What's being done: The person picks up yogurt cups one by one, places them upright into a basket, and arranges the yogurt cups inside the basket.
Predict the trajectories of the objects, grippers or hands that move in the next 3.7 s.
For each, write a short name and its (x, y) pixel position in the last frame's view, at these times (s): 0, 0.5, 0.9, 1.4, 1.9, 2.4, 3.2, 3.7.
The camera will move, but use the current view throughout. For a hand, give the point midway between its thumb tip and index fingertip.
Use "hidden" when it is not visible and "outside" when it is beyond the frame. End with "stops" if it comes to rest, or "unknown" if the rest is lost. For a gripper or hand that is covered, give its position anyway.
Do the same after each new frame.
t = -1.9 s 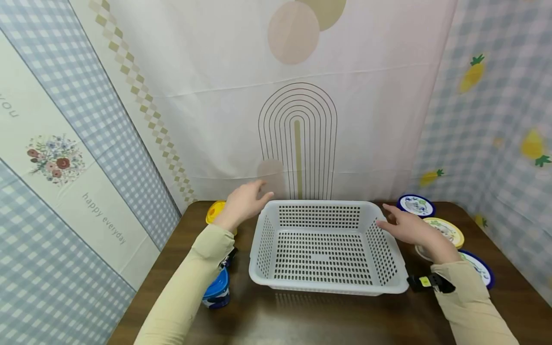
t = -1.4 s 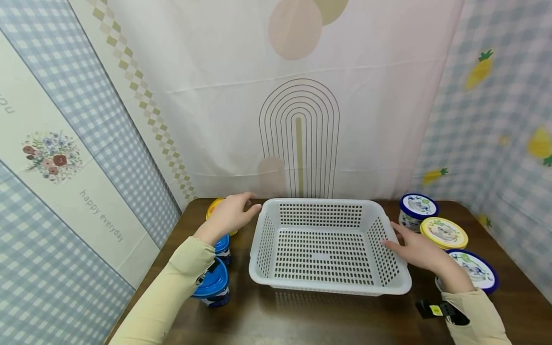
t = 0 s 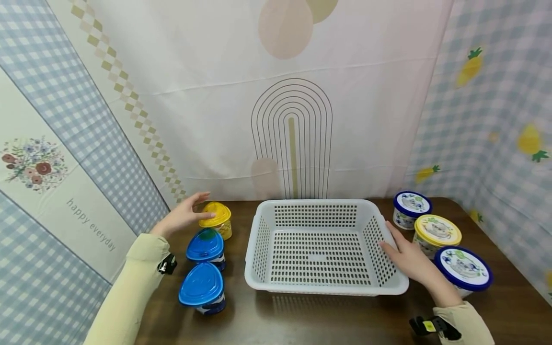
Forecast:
yellow-lidded triangular yogurt cup: (216, 220) (216, 220) (216, 220) (216, 220) (215, 211) (220, 196) (252, 190) (274, 197)
left hand: (215, 203) (216, 211) (215, 211) (216, 213) (214, 203) (218, 187) (250, 180) (274, 188)

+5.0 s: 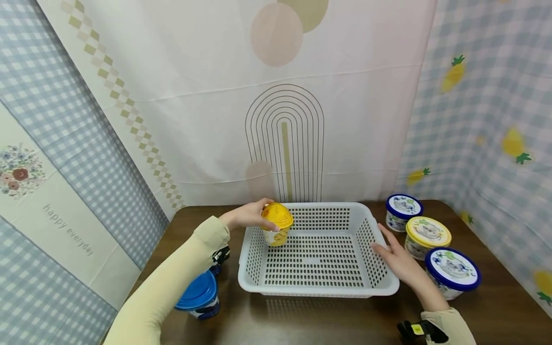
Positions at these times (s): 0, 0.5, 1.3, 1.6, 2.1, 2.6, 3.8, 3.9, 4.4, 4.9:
left hand: (278, 214) (280, 218) (279, 218) (278, 217) (277, 217) (277, 217) (269, 211) (266, 210) (246, 214) (225, 221)

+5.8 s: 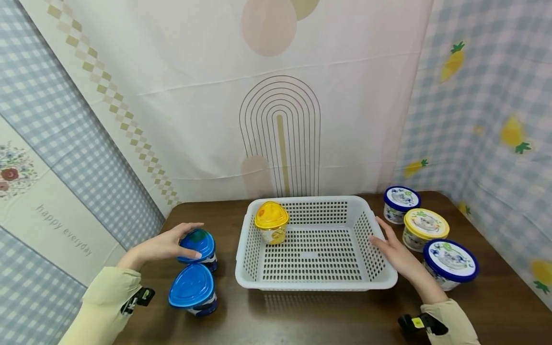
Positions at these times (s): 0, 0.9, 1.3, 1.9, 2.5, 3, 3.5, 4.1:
blue triangular yogurt cup with green patch on lid: (198, 249) (200, 249) (201, 248) (202, 246) (202, 241) (208, 214) (219, 199) (254, 180)
left hand: (204, 238) (206, 236) (205, 235) (206, 234) (205, 227) (208, 202) (220, 186) (256, 167)

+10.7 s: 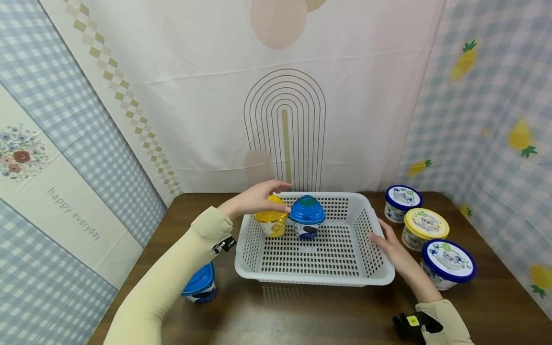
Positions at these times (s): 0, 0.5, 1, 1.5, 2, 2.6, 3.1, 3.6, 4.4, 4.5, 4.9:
blue-lidded triangular yogurt cup: (198, 282) (198, 282) (198, 282) (198, 282) (193, 276) (193, 277) (194, 277) (186, 262) (227, 204) (233, 196) (265, 175)
left hand: (292, 198) (262, 217) (207, 240) (180, 254) (188, 275) (195, 269) (195, 267) (183, 250) (226, 194) (233, 187) (268, 165)

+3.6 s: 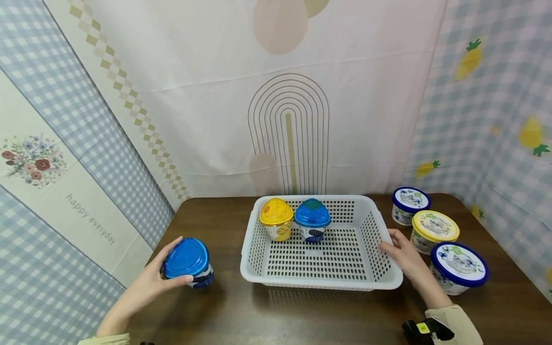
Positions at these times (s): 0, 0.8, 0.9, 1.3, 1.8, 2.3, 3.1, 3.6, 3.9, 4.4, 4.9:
blue-lidded triangular yogurt cup: (189, 264) (228, 205) (234, 197) (268, 177) (303, 175) (337, 184) (354, 203) (356, 213) (356, 216) (355, 218) (355, 220)
left hand: (189, 253) (230, 197) (237, 190) (271, 167) (305, 164) (339, 172) (357, 192) (359, 203) (359, 207) (357, 210) (358, 214)

